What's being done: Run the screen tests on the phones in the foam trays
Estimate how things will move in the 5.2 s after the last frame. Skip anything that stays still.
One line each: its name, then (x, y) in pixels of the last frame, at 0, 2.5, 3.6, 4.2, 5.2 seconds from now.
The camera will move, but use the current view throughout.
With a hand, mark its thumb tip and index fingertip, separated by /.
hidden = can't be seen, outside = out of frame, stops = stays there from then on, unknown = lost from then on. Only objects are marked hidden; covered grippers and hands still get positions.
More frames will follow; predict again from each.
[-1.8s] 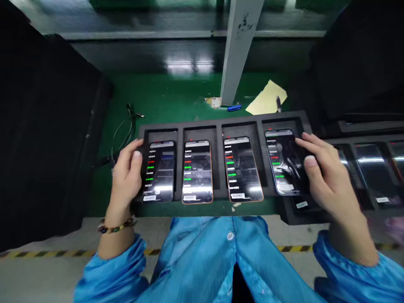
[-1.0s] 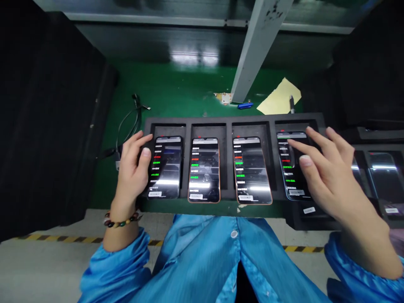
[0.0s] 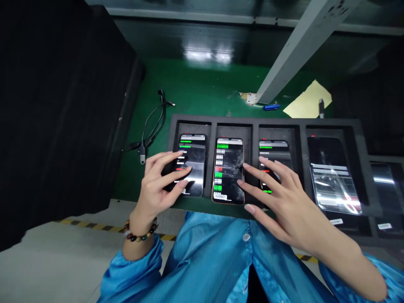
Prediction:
left hand: (185, 178)/(191, 171) (202, 146)/(201, 120) (199, 152)/(194, 133) (167, 169)/(180, 158) (192, 197)/(195, 165)
right hand: (248, 204)/(239, 184) (358, 173)/(344, 155) (367, 177)/(352, 158) (307, 191)/(289, 172) unknown

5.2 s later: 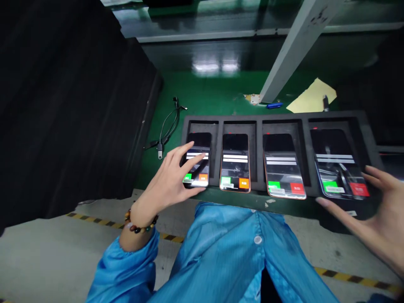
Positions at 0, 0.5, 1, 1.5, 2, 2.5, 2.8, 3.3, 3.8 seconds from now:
dark blue smartphone: (198, 159) (197, 158) (196, 156) (186, 152) (202, 153) stops
orange-edged smartphone: (235, 162) (235, 162) (235, 162) (235, 162) (235, 162) (238, 150) (230, 145) (237, 154) (234, 158)
light blue smartphone: (339, 163) (339, 163) (345, 160) (351, 157) (340, 154) (335, 161) stops
left hand: (202, 186)/(205, 156) (195, 180)/(205, 164) (193, 179)/(197, 166) (191, 164)/(184, 144) (229, 191)/(244, 177) (242, 178)/(258, 181) (228, 173)/(249, 173) (238, 180)/(259, 179) (188, 157)/(187, 144)

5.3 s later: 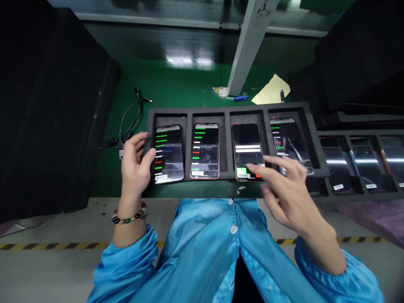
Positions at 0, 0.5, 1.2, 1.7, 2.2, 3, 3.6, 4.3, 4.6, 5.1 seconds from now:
left hand: (155, 150)/(145, 135) (149, 148)/(144, 136) (153, 148)/(149, 138) (156, 150)/(151, 136) (154, 152)/(158, 142) (153, 154)/(160, 146) (185, 142)/(175, 117) (210, 133)/(216, 117) (181, 138)/(172, 116) (179, 140)/(178, 118)
right hand: (267, 182)/(253, 167) (319, 159)/(306, 142) (308, 145)/(295, 130) (285, 152)/(274, 132) (225, 157)/(212, 143) (257, 147)/(246, 136) (309, 139)/(298, 128) (309, 141)/(298, 130) (306, 141)/(297, 127) (310, 139)/(298, 130)

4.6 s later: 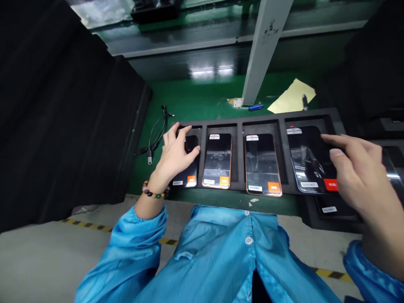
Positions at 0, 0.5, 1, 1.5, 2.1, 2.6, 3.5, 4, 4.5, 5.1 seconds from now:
left hand: (197, 147)/(190, 128) (195, 149)/(194, 129) (194, 148)/(191, 128) (232, 148)/(234, 124) (226, 144)/(232, 125) (216, 138)/(216, 119) (163, 149)/(177, 146) (170, 152)/(177, 140) (206, 162)/(216, 150) (239, 169)/(252, 158)
right hand: (333, 154)/(321, 138) (337, 152)/(322, 141) (335, 156)/(326, 142) (272, 154)/(267, 144) (268, 156)/(263, 146) (303, 156)/(298, 144) (340, 165)/(314, 152) (332, 165)/(317, 144) (337, 169)/(316, 150) (335, 166)/(312, 150)

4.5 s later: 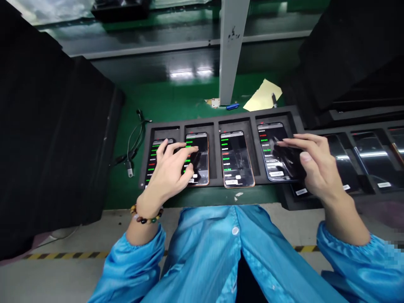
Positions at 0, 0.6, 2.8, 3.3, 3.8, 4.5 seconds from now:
left hand: (189, 164)/(198, 151) (221, 166)/(232, 155) unknown

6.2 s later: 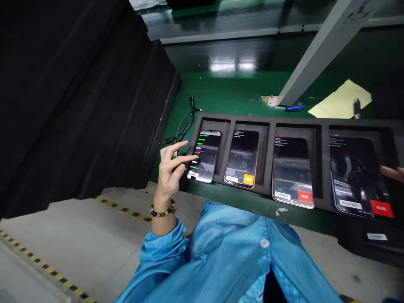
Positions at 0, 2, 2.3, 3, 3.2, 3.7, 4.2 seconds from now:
black foam tray: (269, 160) outside outside outside outside stops
dark blue smartphone: (205, 156) (387, 203) outside outside outside outside outside
orange-edged smartphone: (242, 158) outside outside outside outside outside outside
orange-edged smartphone: (292, 171) outside outside outside outside outside outside
black cable bundle: (184, 125) (184, 125) (184, 125) (184, 125) (184, 125) (200, 119) outside
left hand: (185, 164)/(196, 157) outside/(398, 210) outside/(362, 235) unknown

